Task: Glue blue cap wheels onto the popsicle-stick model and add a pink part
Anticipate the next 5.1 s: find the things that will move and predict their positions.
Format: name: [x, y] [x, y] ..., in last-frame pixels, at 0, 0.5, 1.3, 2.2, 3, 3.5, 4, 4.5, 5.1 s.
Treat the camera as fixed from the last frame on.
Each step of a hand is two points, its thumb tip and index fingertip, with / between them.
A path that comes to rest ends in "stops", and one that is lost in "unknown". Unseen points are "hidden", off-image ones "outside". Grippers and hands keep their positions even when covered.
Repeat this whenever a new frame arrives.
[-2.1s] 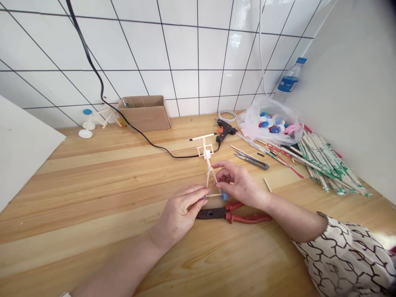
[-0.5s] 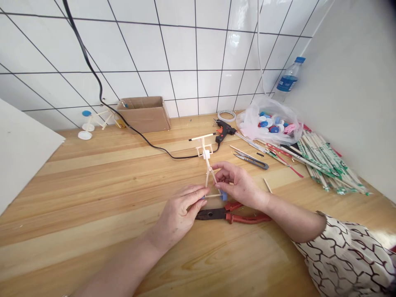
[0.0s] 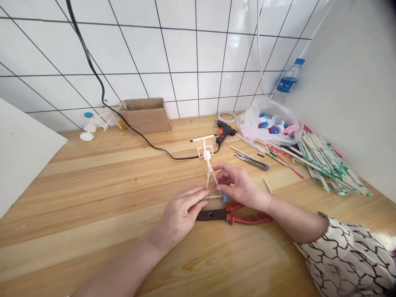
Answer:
red-handled pliers: [230, 214] [230, 214] [230, 214] [229, 213] [228, 203] stops
right hand: [218, 188]/[211, 172] [218, 188]/[211, 173] [218, 189]/[211, 173] [252, 217]/[246, 210] [245, 210]/[243, 201] [216, 186]/[217, 187] stops

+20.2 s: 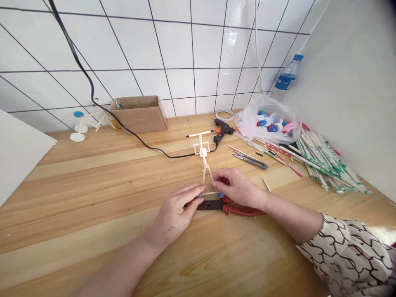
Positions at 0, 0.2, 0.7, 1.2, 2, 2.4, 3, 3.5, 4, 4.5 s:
right hand: [214, 184]/[217, 189] [214, 184]/[216, 190] [213, 184]/[216, 190] [214, 184]/[216, 189] [214, 184]/[216, 189] [213, 184]/[215, 189] [213, 178]/[222, 189] [220, 170]/[229, 181] [234, 158]/[235, 167] [223, 139]/[224, 140]

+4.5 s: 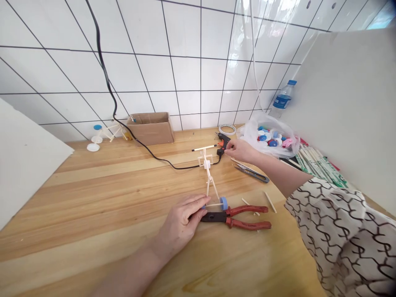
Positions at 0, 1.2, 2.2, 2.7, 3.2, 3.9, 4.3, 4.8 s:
right hand: [226, 152]/[227, 153] [211, 162]/[208, 162] [213, 152]/[212, 154] [226, 159]/[224, 159] [216, 194]/[217, 197] stops

